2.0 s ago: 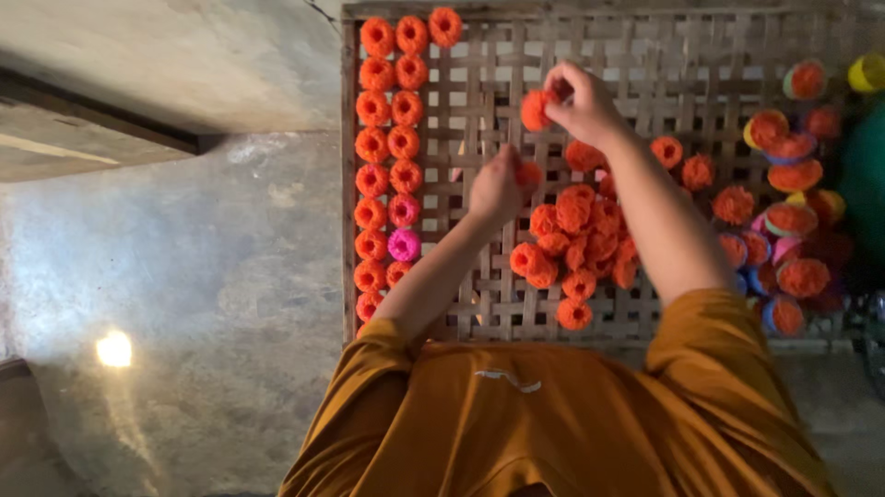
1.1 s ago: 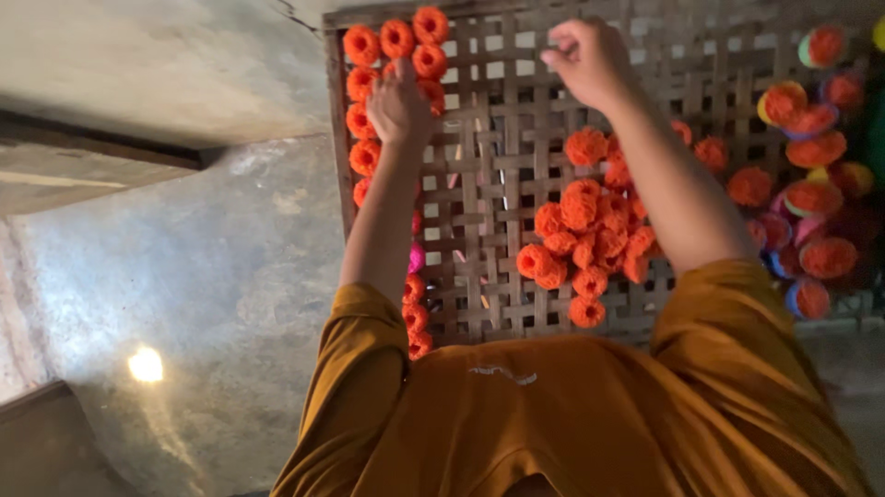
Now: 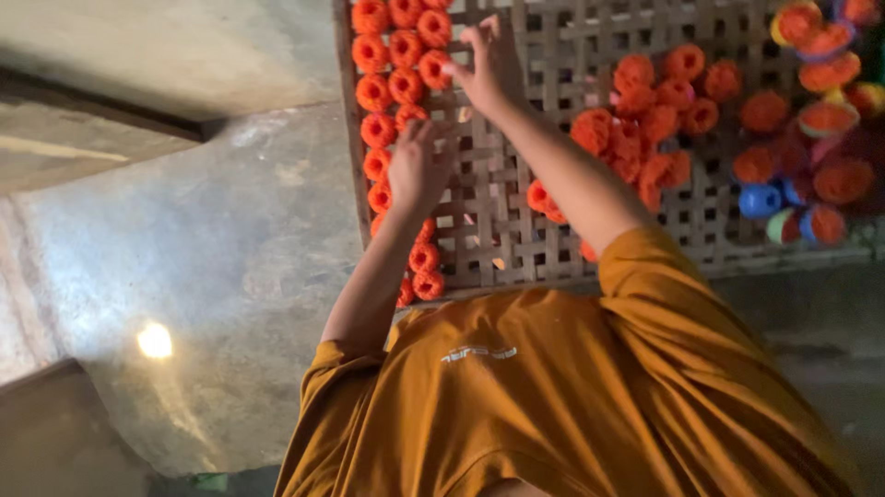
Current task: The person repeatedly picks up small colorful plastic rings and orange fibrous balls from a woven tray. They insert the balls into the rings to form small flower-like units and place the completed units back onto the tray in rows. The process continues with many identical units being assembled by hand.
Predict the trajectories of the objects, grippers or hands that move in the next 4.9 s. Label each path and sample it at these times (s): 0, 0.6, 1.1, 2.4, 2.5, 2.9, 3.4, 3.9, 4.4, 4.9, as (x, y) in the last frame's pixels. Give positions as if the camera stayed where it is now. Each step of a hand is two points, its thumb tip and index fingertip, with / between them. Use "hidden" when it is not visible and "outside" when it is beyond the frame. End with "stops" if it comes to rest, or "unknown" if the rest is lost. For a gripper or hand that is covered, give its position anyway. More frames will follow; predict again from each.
orange fibrous ring: (436, 69) (461, 80) stops
orange fibrous ring: hidden (544, 145) (486, 116) stops
orange fibrous ring: hidden (524, 205) (452, 177) (507, 155) stops
orange fibrous ring: hidden (565, 228) (465, 205) (480, 226) (485, 221) (515, 196) stops
orange fibrous ring: hidden hidden hidden hidden hidden hidden (615, 195) (534, 217) (518, 238) (518, 238)
orange fibrous ring: hidden hidden hidden hidden hidden (582, 151) (523, 167) (522, 230) (519, 268) (519, 268)
orange fibrous ring: hidden hidden hidden hidden hidden hidden hidden (630, 160) (625, 180) (611, 195)
left hand: (448, 143)/(446, 128) (514, 195)/(504, 171) (453, 161)/(451, 141) (461, 142)/(469, 107) (462, 153)/(479, 113) (553, 149)/(548, 131) (522, 174)/(510, 141) (501, 247)/(509, 222) (505, 226)/(516, 211) (492, 199)/(489, 187)
right hand: (450, 64)/(468, 48) (525, 147)/(543, 120) (486, 105)/(489, 93) (474, 184)/(485, 173) (472, 182)/(482, 170) (632, 121)/(633, 102) (589, 148)/(597, 137) (505, 184)/(519, 178) (621, 186)/(650, 181) (612, 194)/(629, 178)

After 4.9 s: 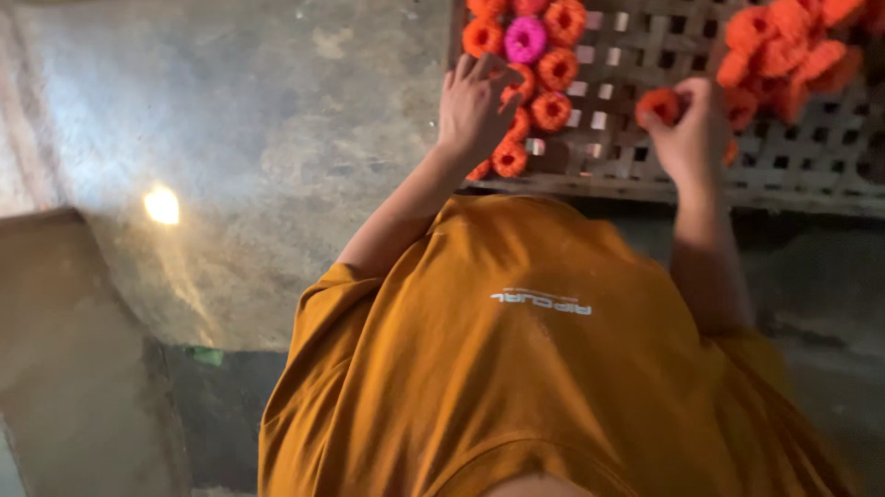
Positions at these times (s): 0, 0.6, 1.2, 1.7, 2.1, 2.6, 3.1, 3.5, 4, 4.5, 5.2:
orange fibrous ring: (660, 108) (537, 141) (483, 151) stops
orange fibrous ring: (717, 144) (717, 144) (717, 144) (717, 144) (691, 160) (675, 170) (745, 70) outside outside stops
orange fibrous ring: hidden hidden hidden hidden hidden hidden (681, 37) outside outside outside outside
left hand: (518, 99)/(518, 83) (538, 95)/(523, 80) (492, 160)/(488, 138) (485, 139)/(481, 113) (478, 163)/(469, 139) (584, 124)/(593, 99) (638, 61)/(663, 29) outside outside outside outside
right hand: (659, 114)/(684, 94) (534, 133)/(551, 130) (522, 93)/(524, 83) (501, 74)/(498, 56) (536, 63)/(534, 39) (648, 169)/(674, 155) (729, 88)/(761, 58) outside outside outside outside

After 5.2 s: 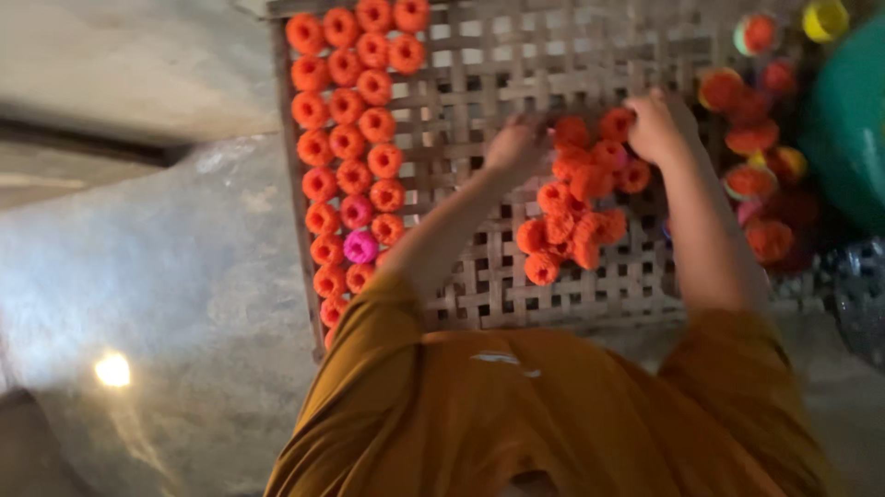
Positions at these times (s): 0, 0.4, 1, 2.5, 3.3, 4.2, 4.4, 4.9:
orange fibrous ring: hidden (507, 125) (444, 146) (467, 81) stops
orange fibrous ring: (618, 126) (566, 143) (497, 126) (469, 114) stops
orange fibrous ring: hidden hidden hidden hidden (569, 123) (477, 141) stops
orange fibrous ring: hidden hidden hidden hidden (521, 159) (480, 185) (475, 173) (475, 173)
orange fibrous ring with pink patch: hidden hidden hidden hidden (654, 145) (648, 142) (647, 142) (557, 145)
left hand: (549, 154)/(547, 141) (520, 131)/(515, 90) (448, 128)/(444, 112) (423, 66)/(422, 47) (500, 170)/(503, 130) (469, 171)/(456, 156) (472, 178)/(459, 161) (466, 162)/(458, 152)
right hand: (639, 125)/(628, 101) (597, 105)/(609, 92) (528, 89)/(531, 83) (534, 60)/(534, 33) (566, 123)/(570, 101) (619, 102)/(625, 89) (654, 132)/(667, 141) (555, 134)/(567, 125)

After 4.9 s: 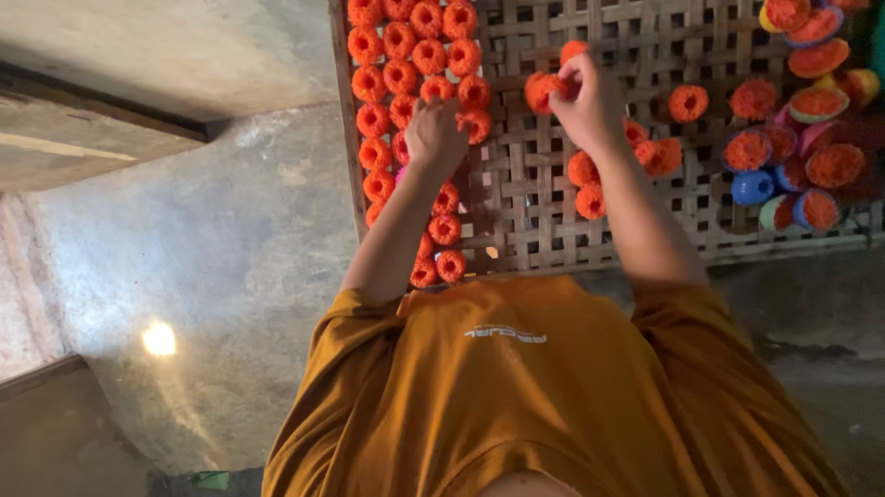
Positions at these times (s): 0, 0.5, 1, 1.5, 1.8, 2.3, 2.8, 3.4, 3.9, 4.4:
orange fibrous ring: (473, 92) (473, 92) (469, 96) (446, 75) stops
orange fibrous ring with pink patch: (556, 91) (464, 158) (452, 141) stops
orange fibrous ring: (575, 55) (552, 68) (552, 68) (550, 67) (548, 67) (474, 180) (459, 167) stops
orange fibrous ring: (538, 92) (529, 92) (529, 92) (529, 92) (529, 92) (529, 92) (529, 92) (524, 85) (498, 168) (446, 189)
left hand: (464, 121)/(456, 111) (429, 90)/(428, 77) (434, 95)/(423, 80) (445, 81)/(438, 69) (468, 84)/(460, 64) (452, 117)/(445, 104) (463, 143)/(460, 121) (457, 129)/(459, 131) (474, 96)/(462, 76) (441, 142)/(440, 132)
right hand: (556, 83)/(568, 73) (474, 157)/(486, 148) (484, 79)/(487, 68) (517, 65)/(519, 54) (561, 68)/(566, 50) (476, 187)/(488, 173) (476, 103)/(489, 86) (506, 80)/(522, 77) (513, 167)/(521, 145) (547, 140)/(548, 143)

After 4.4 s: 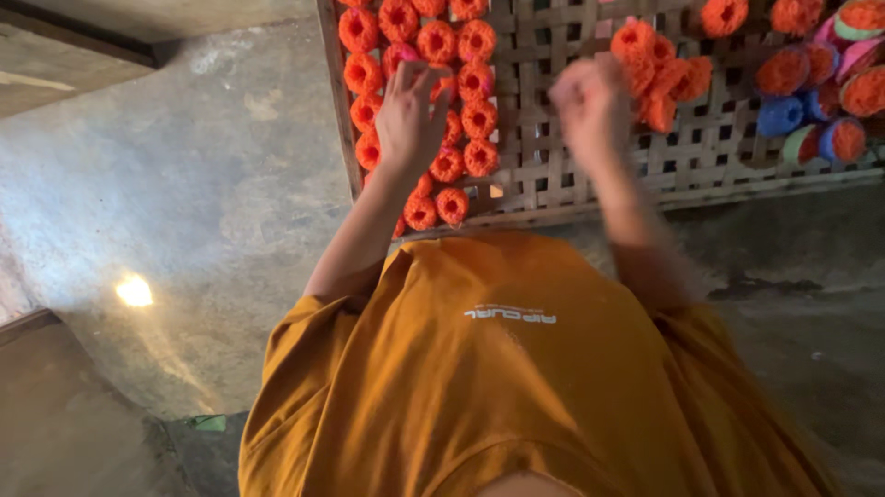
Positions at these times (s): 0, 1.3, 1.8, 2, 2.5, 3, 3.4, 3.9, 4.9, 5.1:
orange fibrous ring: hidden (567, 24) outside outside outside outside outside outside outside hidden
orange fibrous ring: hidden (538, 90) (538, 90) (538, 90) (521, 88) outside outside outside stops
orange fibrous ring: hidden (563, 123) (563, 123) (563, 123) (563, 123) (554, 116) (466, 2) outside outside outside
orange fibrous ring: (723, 15) (723, 15) (723, 15) (723, 15) (723, 15) (723, 15) (723, 15) (723, 15) outside outside
left hand: (444, 89)/(443, 76) (447, 183)/(457, 175) (448, 35)/outside (439, 29)/outside (498, 129)/(501, 121) (543, 141)/(554, 102) (477, 17)/(471, 7) outside outside outside
right hand: (564, 86)/(565, 89) (549, 38)/(566, 14) outside outside (505, 85)/(495, 82) outside outside outside outside outside

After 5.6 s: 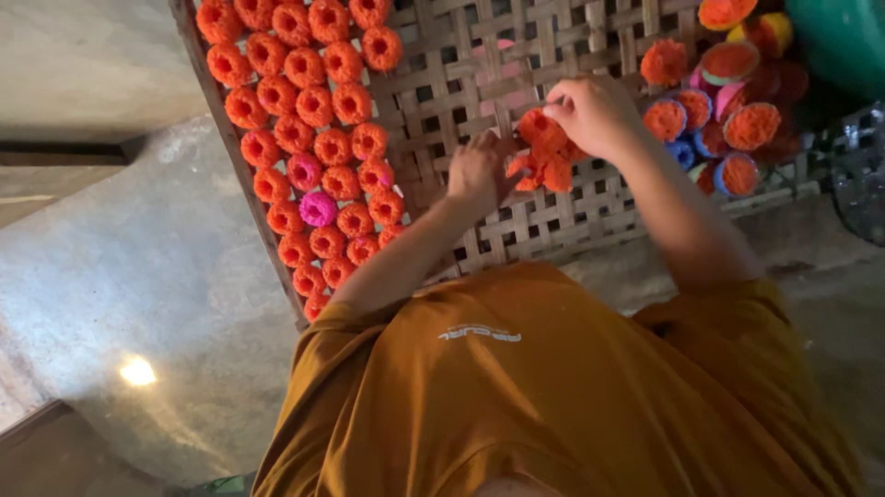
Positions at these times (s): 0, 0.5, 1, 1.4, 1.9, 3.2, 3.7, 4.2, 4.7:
orange fibrous ring: (538, 127) (449, 67) (421, 71) stops
orange fibrous ring: (521, 171) (437, 137) (419, 130) (433, 132) stops
orange fibrous ring: hidden hidden hidden hidden (433, 143) (484, 135) stops
orange fibrous ring: (587, 150) (587, 150) (587, 150) (587, 150) (587, 150) (466, 173) (517, 175) stops
orange fibrous ring: (556, 174) (556, 174) (556, 174) (556, 174) (556, 174) (479, 233) (506, 187) (549, 224) (549, 224)
blue plastic mold with orange filling: (664, 120) (664, 120) (664, 120) (664, 120) (664, 120) (664, 120) (729, 76) (772, 47) (753, 167)
left hand: (520, 171)/(516, 143) (445, 128)/(424, 94) (418, 111)/(400, 91) (409, 95)/(401, 94) (401, 113)/(395, 96) (479, 220)/(489, 201) (473, 164)/(479, 142) (467, 162)/(475, 138) (535, 109)/(555, 101)
right hand: (547, 116)/(548, 105) (458, 59)/(465, 41) (453, 54)/(464, 44) (544, 119)/(539, 95) (444, 132)/(453, 118) (479, 152)/(492, 136) (496, 177)/(507, 166) (664, 84)/(677, 44) (566, 172)/(575, 116)

